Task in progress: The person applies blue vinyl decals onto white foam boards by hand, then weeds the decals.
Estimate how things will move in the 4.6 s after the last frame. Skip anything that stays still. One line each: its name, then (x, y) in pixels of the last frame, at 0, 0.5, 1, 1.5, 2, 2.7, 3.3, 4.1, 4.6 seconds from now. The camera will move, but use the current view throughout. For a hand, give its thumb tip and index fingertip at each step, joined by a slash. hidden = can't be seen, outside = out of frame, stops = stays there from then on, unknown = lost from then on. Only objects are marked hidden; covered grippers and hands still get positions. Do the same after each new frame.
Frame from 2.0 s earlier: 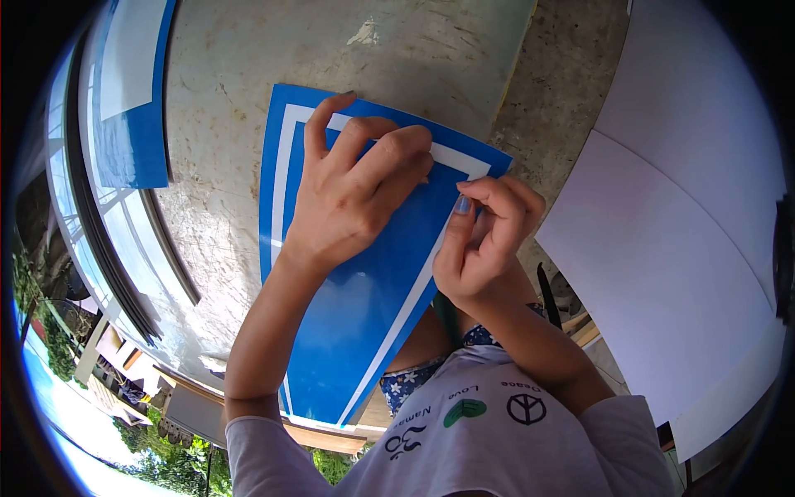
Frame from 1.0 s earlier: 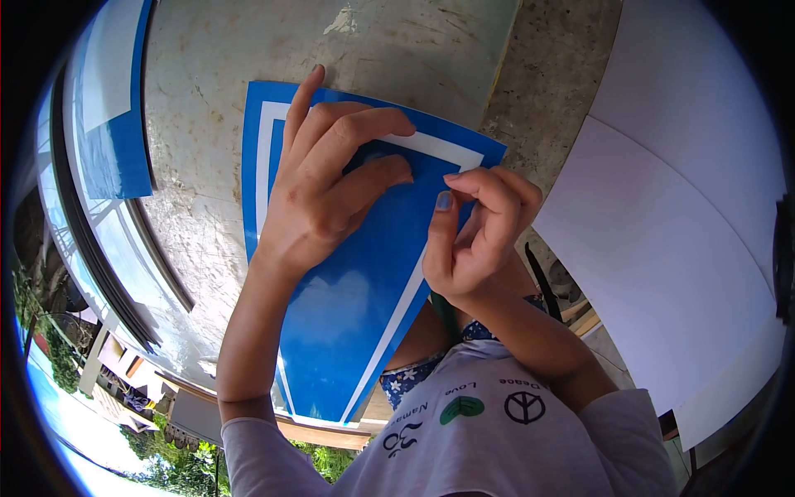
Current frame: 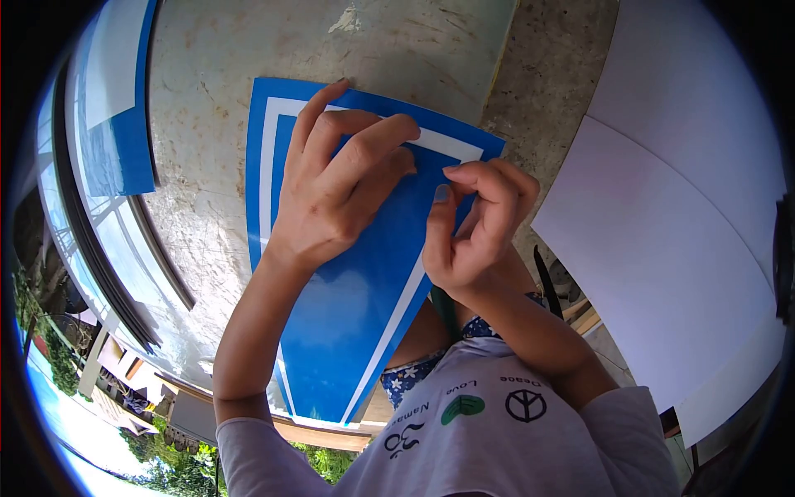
left hand: (400, 171)/(403, 156) (386, 167)/(386, 153) (386, 179)/(397, 165) (387, 180)/(397, 165) (392, 177)/(398, 157) (385, 174)/(397, 160) (388, 167)/(397, 157) (392, 153)/(395, 140) (398, 166)/(397, 148)

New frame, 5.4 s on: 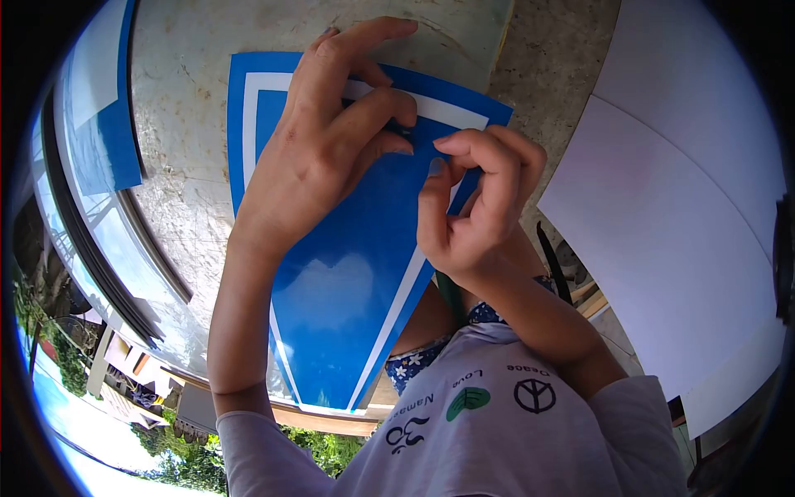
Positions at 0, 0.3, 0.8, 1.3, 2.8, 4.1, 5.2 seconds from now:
thin blue vinyl strip: (406, 132) (392, 128) (367, 123) (355, 125) (273, 113) hidden hidden
left hand: (401, 141)/(397, 116) (389, 128)/(396, 116) (337, 102)/(338, 100) (337, 106)/(321, 79) (233, 106)/(234, 97) (400, 288)/(376, 297) (415, 281)/(396, 288)
right hand: (448, 167)/(450, 130) (446, 169)/(444, 133) (437, 162)/(433, 133) (432, 161)/(426, 129) (436, 157)/(424, 126) (317, 133)/(293, 135) (326, 111)/(304, 106)

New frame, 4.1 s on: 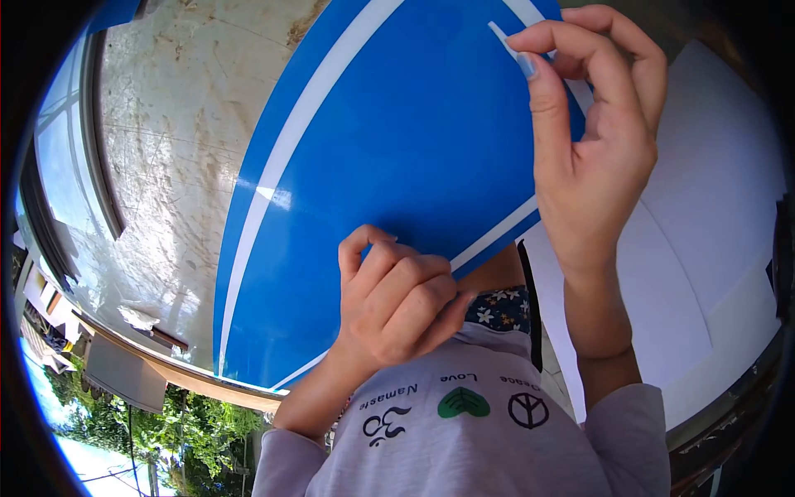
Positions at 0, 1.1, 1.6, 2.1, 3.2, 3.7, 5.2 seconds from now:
left hand: (461, 277)/(443, 285) (462, 270)/(455, 276) (461, 266)/(455, 273) (462, 266)/(457, 272) (466, 264)/(458, 272) (464, 264)/(459, 271) (447, 294)/(414, 290)
right hand: (527, 60)/(509, 40) (524, 43)/(518, 20) (507, 27)/(511, 16) (523, 27)/(521, 16) (512, 27)/(511, 14) (544, 19)/(543, 4) (617, 150)/(631, 133)

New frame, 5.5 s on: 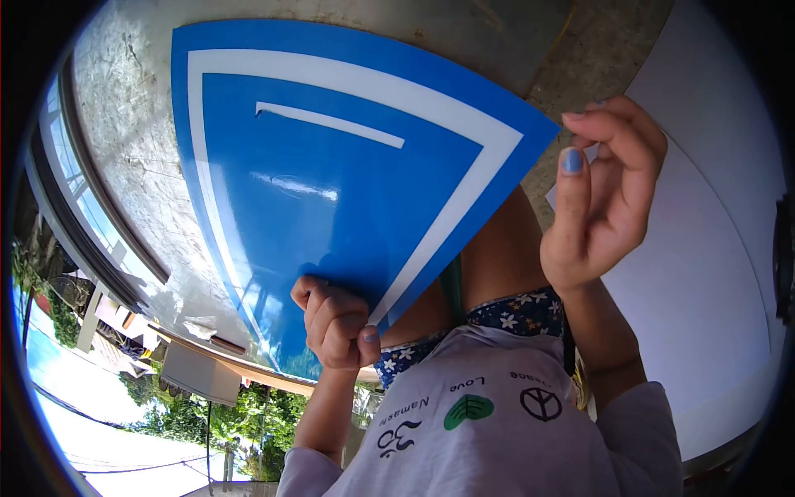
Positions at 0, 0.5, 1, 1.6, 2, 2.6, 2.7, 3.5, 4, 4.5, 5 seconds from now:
left hand: (366, 334)/(357, 326) (195, 189)/(197, 172) (259, 121)/(248, 108) (246, 111)/(233, 116) (247, 100)/(236, 112) (245, 111)/(249, 113) (246, 111)/(250, 113) (260, 127)/(260, 129) (264, 145)/(266, 147) (261, 139)/(259, 145) (279, 135)/(241, 122)
right hand: (566, 144)/(579, 114) (477, 143)/(444, 82) (394, 136)/(354, 102) (347, 141)/(296, 135) (363, 156)/(316, 155) (360, 143)/(312, 142) (362, 142)/(314, 141) (389, 100)/(334, 98) (363, 85)/(310, 87) (373, 92)/(306, 107) (366, 88)/(270, 98)

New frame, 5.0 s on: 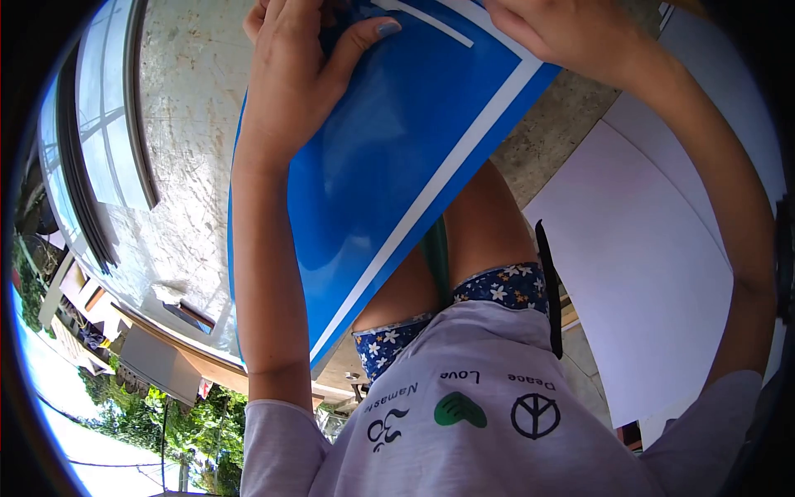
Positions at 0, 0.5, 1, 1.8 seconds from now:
left hand: (377, 15)/outside (370, 10)/(366, 5) (382, 17)/(375, 18) (369, 21)/(368, 21)
right hand: outside outside outside (468, 18)/(433, 25)

